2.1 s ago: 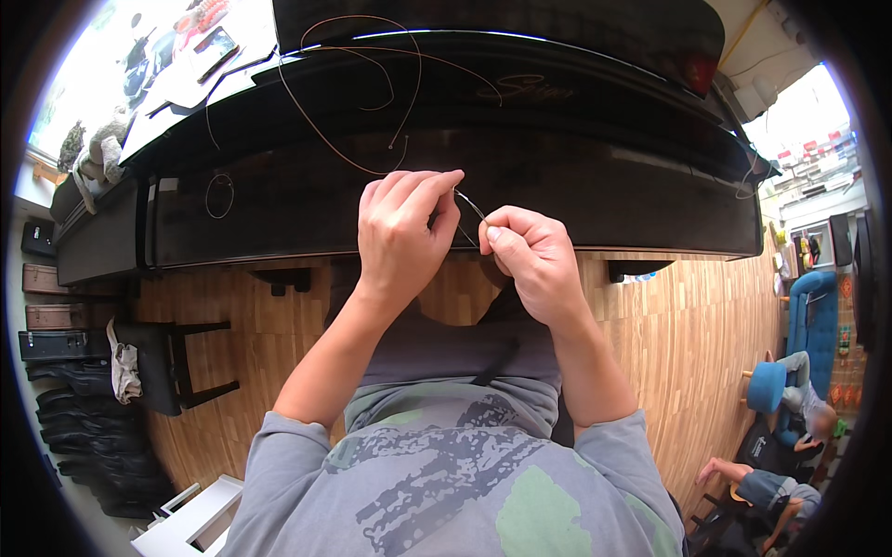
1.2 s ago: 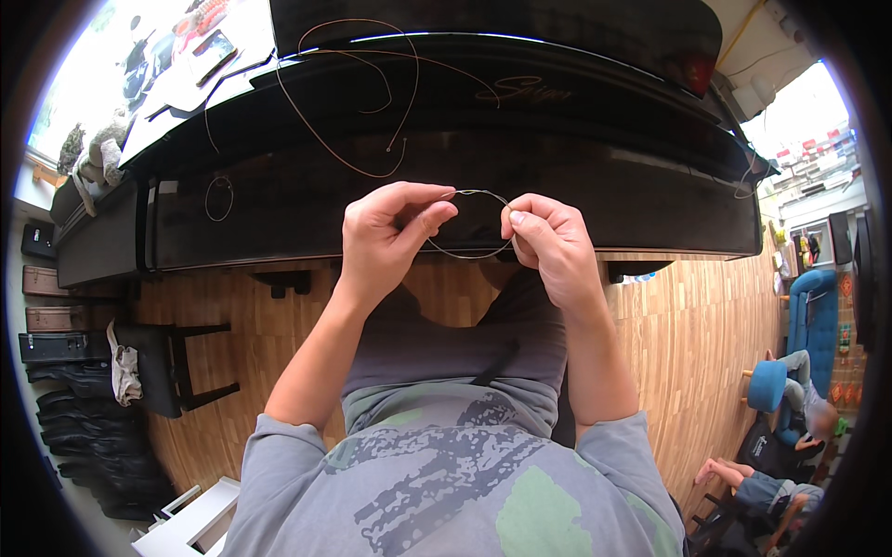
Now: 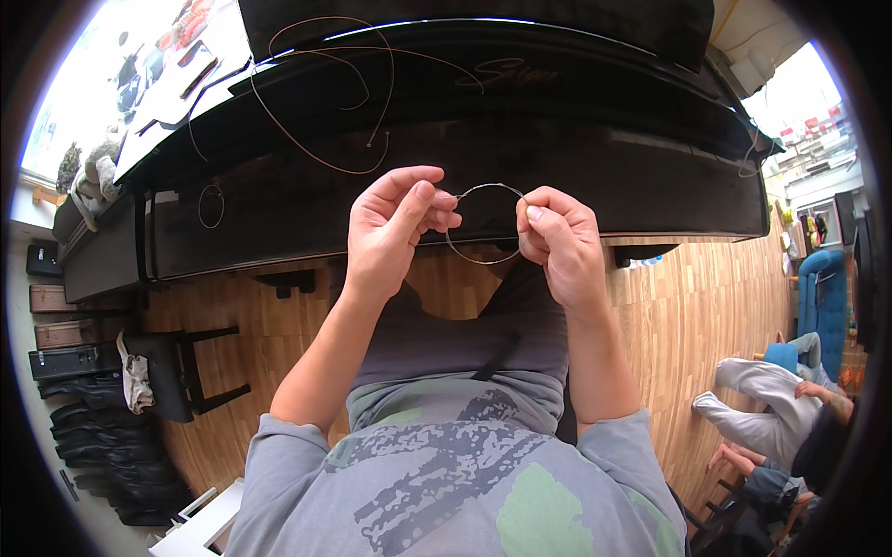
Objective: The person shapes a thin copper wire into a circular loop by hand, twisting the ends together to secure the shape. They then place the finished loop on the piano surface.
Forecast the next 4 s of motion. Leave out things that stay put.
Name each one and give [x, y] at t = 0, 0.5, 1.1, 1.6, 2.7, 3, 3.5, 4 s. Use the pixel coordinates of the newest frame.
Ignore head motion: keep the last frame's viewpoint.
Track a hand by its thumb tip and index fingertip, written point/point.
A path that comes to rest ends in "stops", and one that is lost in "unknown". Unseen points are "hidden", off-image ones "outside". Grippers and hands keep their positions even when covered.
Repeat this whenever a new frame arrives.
thin coiled wire loop: [486, 223] [478, 234] [473, 251] [468, 269] [451, 260] [453, 254] [460, 248] [449, 252]
left hand: [423, 187]/[438, 177] [441, 202]/[443, 195] [450, 213]/[439, 203] [434, 211]/[432, 211] [456, 239]/[451, 218] [451, 236]/[441, 193] [406, 248]/[408, 219] [425, 217]/[422, 211]
right hand: [533, 210]/[522, 229] [500, 211]/[499, 194] [487, 210]/[472, 207] [474, 219]/[466, 219] [472, 213]/[460, 214] [471, 213]/[460, 214] [484, 206]/[473, 207] [466, 228]/[466, 218]

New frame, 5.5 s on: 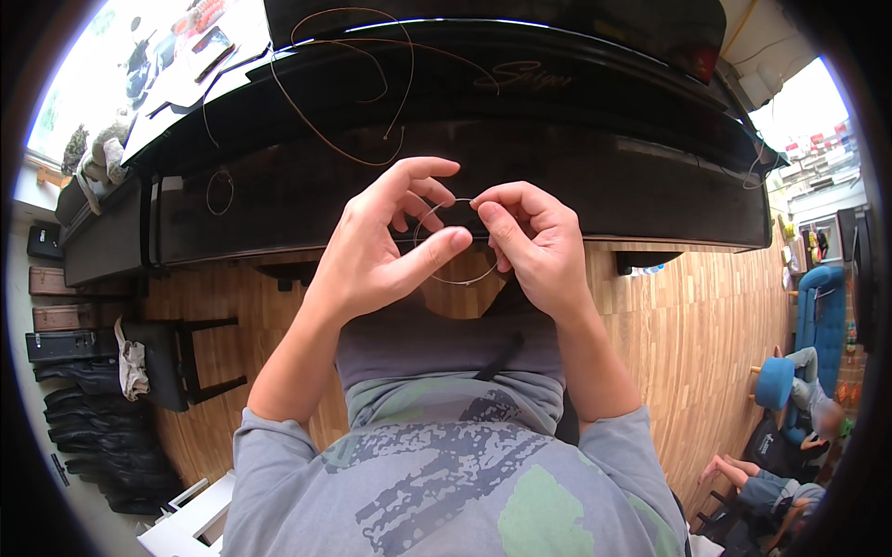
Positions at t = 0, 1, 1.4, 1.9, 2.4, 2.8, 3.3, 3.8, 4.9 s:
thin coiled wire loop: [457, 241] [427, 210] [461, 212] [472, 239] [471, 215] [475, 230] [473, 226] [469, 225] [503, 120]
left hand: [462, 229]/[452, 175] [412, 164]/[415, 166] [431, 198]/[434, 185] [445, 189]/[443, 237] [449, 201]/[445, 243] [458, 212]/[458, 256] [466, 208]/[462, 229] [447, 210]/[450, 228] [499, 112]/[494, 121]
right hand: [489, 210]/[479, 214] [506, 227]/[504, 241] [531, 194]/[525, 206] [518, 192]/[518, 204] [496, 225]/[499, 230] [491, 213]/[496, 206] [482, 218]/[489, 211] [491, 219]/[501, 203] [515, 105]/[523, 108]

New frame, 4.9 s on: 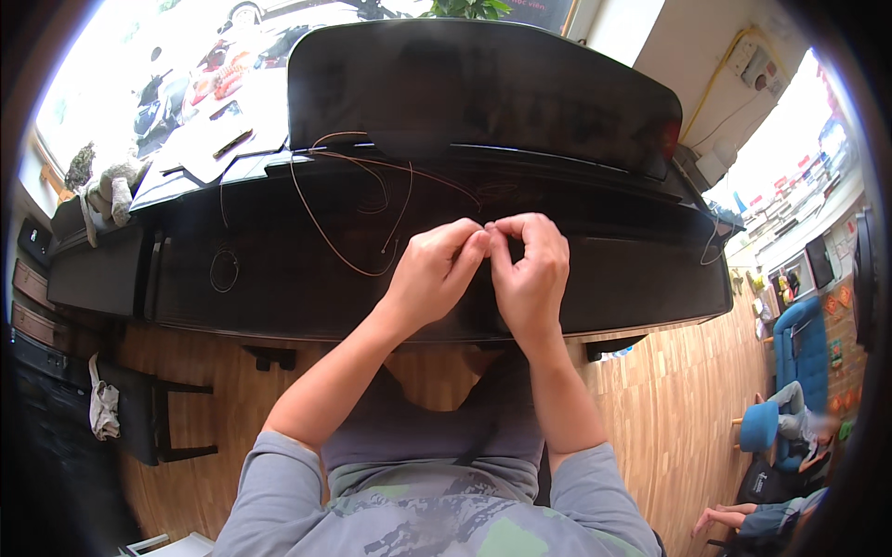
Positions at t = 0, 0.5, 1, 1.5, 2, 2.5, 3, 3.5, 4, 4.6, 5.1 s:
thin coiled wire loop: [486, 244] [495, 174] [480, 196] [476, 208] [488, 191] [443, 193] [448, 202] [458, 204] [462, 203] [464, 212] [467, 219]
left hand: [484, 238]/[479, 244] [458, 144]/[465, 180] [441, 159]/[446, 192] [456, 166]/[462, 197] [480, 203]/[460, 139] [416, 245]/[410, 129] [378, 164]/[463, 159] [417, 160]/[482, 163] [410, 157]/[482, 159] [419, 149]/[499, 193] [437, 152]/[499, 199]
right hand: [497, 230]/[503, 233] [511, 156]/[520, 143] [525, 190]/[501, 193] [510, 211]/[502, 224] [534, 184]/[528, 205] [479, 195]/[472, 211] [543, 164]/[502, 189] [451, 253]/[470, 161] [453, 245]/[475, 160] [451, 258]/[468, 166] [446, 257]/[467, 175]

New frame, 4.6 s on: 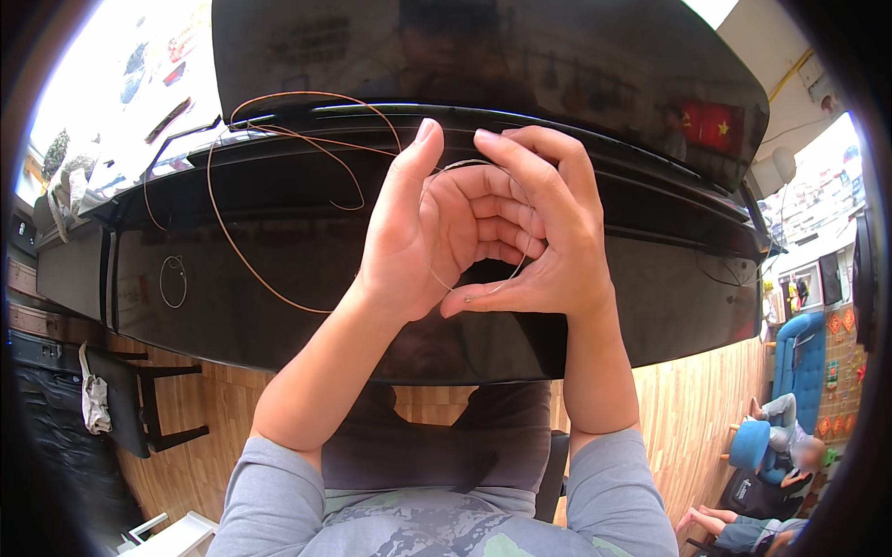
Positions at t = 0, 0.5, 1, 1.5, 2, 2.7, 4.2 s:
thin coiled wire loop: [477, 228] [482, 240] [480, 242] [477, 242] [476, 240] [484, 224] [453, 199]
left hand: [404, 117]/[537, 198] [435, 123]/[536, 210] [432, 125]/[538, 210] [410, 112]/[538, 212] [400, 115]/[541, 210] [405, 122]/[553, 184] [364, 121]/[489, 125]
right hand: [453, 293]/[488, 149] [445, 286]/[487, 163] [455, 284]/[477, 169] [454, 273]/[484, 185] [449, 288]/[485, 174] [470, 277]/[497, 163] [475, 260]/[489, 258]

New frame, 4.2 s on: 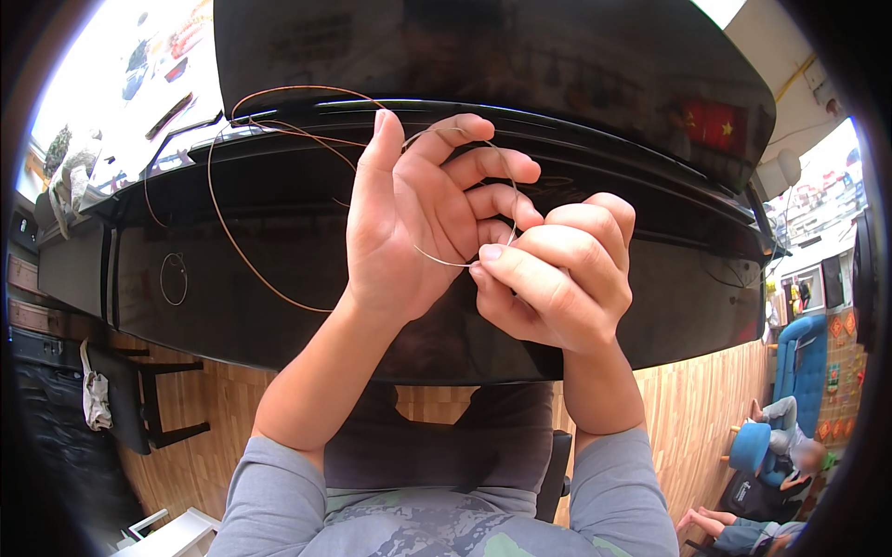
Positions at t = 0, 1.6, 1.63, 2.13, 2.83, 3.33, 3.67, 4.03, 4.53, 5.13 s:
thin coiled wire loop: [456, 198] [483, 220] [483, 221] [487, 230] [486, 230] [481, 222] [482, 222] [481, 222] [477, 219] [479, 211]
left hand: [365, 117]/[493, 122] [408, 116]/[544, 191] [410, 117]/[545, 192] [425, 124]/[543, 191] [419, 122]/[555, 193] [421, 125]/[552, 193] [432, 136]/[551, 192] [433, 140]/[545, 198] [433, 138]/[544, 199] [435, 128]/[542, 172]
right hand: [478, 260]/[493, 258] [460, 278]/[511, 143] [459, 280]/[511, 145] [448, 293]/[505, 159] [461, 278]/[513, 161] [457, 274]/[515, 151] [460, 267]/[523, 145] [459, 274]/[507, 156] [457, 271]/[497, 160] [473, 258]/[495, 147]

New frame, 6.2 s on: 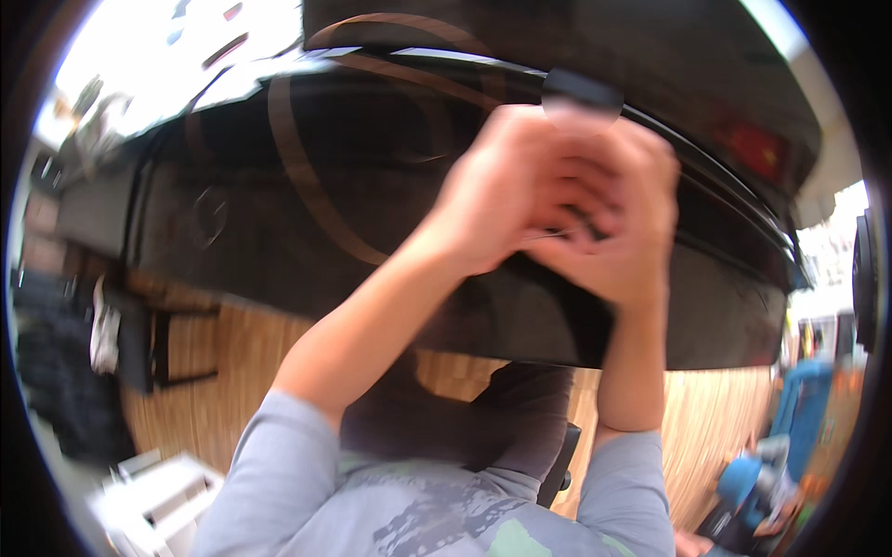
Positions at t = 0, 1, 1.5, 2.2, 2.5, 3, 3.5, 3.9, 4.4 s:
thin coiled wire loop: hidden [247, 216] [227, 234] [227, 234] [227, 234] hidden hidden hidden hidden
long copper wire: [192, 128] [192, 128] [230, 71] [247, 194] [329, 230] [301, 187] [251, 219] [182, 261] [203, 195]
curved copper wire: [481, 49] [481, 49] [481, 49] [481, 49] [481, 49] [481, 49] [481, 49] [481, 49] outside
left hand: [548, 94]/[616, 175] [256, 243]/[254, 240] [234, 73]/[236, 77] [257, 209]/[274, 229] [349, 248]/[364, 272] [328, 204]/[350, 221] [276, 239]/[301, 251] [198, 276]/[213, 292] [222, 213]/[241, 220]
right hand: [530, 231]/[587, 128] [281, 231]/[302, 152] [297, 318]/[300, 253] [425, 208]/[477, 147] [385, 204]/[399, 162] [317, 349]/[299, 325] [308, 345]/[297, 335] [319, 173]/[330, 159] [353, 9]/[377, 5]

